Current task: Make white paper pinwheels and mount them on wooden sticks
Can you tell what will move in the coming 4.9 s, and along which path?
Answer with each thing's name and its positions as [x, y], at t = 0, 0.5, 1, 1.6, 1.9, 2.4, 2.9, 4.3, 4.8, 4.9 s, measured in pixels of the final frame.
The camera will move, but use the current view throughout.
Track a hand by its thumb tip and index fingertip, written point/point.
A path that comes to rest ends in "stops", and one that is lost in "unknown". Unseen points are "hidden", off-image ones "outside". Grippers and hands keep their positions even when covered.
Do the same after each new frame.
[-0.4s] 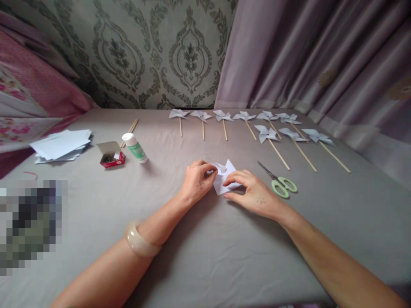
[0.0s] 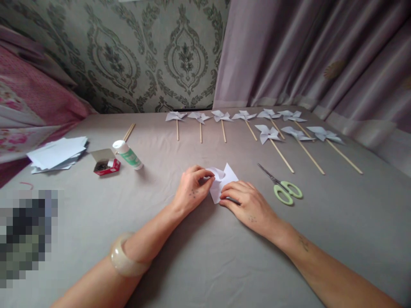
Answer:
left hand: [212, 178]/[216, 178] [213, 184]/[218, 183] [212, 184]/[218, 184] [213, 184]/[217, 184] [215, 184]/[218, 184] [215, 184]/[219, 184] [216, 188]/[222, 188] [219, 192]/[220, 195] stops
right hand: [220, 200]/[220, 202] [221, 202]/[219, 200] [221, 200]/[221, 201] [226, 185]/[225, 189] [226, 183]/[226, 187] [225, 183]/[226, 188] [224, 182]/[225, 187] [229, 185]/[220, 183] stops

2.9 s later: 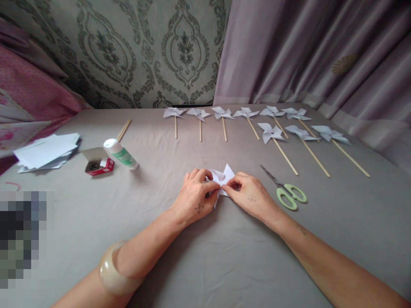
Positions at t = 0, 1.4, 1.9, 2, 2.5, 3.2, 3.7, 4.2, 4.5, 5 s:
white paper pinwheel without a stick: [221, 182] [220, 182] [220, 181] [220, 181] [219, 180] [220, 181] [226, 183] [232, 190] [236, 195] [235, 191]
left hand: [216, 191]/[222, 191] [219, 196]/[220, 199] [220, 197]/[218, 201] [220, 197]/[218, 201] [224, 196]/[222, 198] [226, 196]/[223, 196] [236, 208]/[226, 206] [230, 199]/[225, 197] [232, 204]/[231, 200] [232, 208]/[232, 206]
right hand: [225, 185]/[226, 190] [230, 188]/[220, 186] [229, 187]/[220, 185] [229, 189]/[220, 187] [230, 188]/[223, 192] [229, 185]/[223, 191] [231, 170]/[220, 167] [247, 180]/[244, 182] [254, 189]/[253, 191] [234, 217]/[236, 217]

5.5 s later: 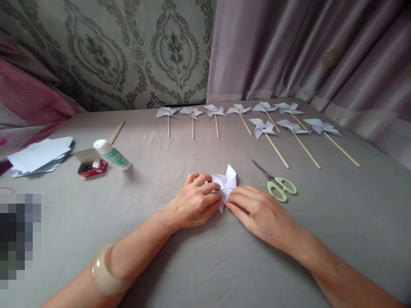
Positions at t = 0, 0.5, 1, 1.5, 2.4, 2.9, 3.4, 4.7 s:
left hand: [222, 203]/[224, 199] [222, 203]/[225, 199] [223, 203]/[226, 198] [223, 204]/[228, 198] [224, 203]/[228, 197] [224, 204]/[228, 197] [224, 205]/[226, 199] [223, 184]/[221, 183]
right hand: [229, 204]/[229, 209] [232, 192]/[232, 199] [230, 190]/[231, 195] [229, 189]/[230, 196] [229, 187]/[231, 195] [229, 188]/[231, 196] [227, 189]/[224, 192] [239, 200]/[229, 198]

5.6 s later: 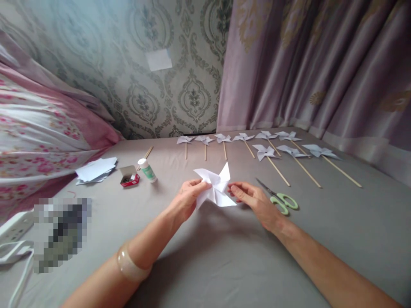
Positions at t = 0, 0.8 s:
white paper pinwheel without a stick: [215, 187] [206, 195]
left hand: [214, 187]/[215, 185] [204, 196]/[206, 196]
right hand: [230, 186]/[227, 189] [206, 196]/[208, 198]

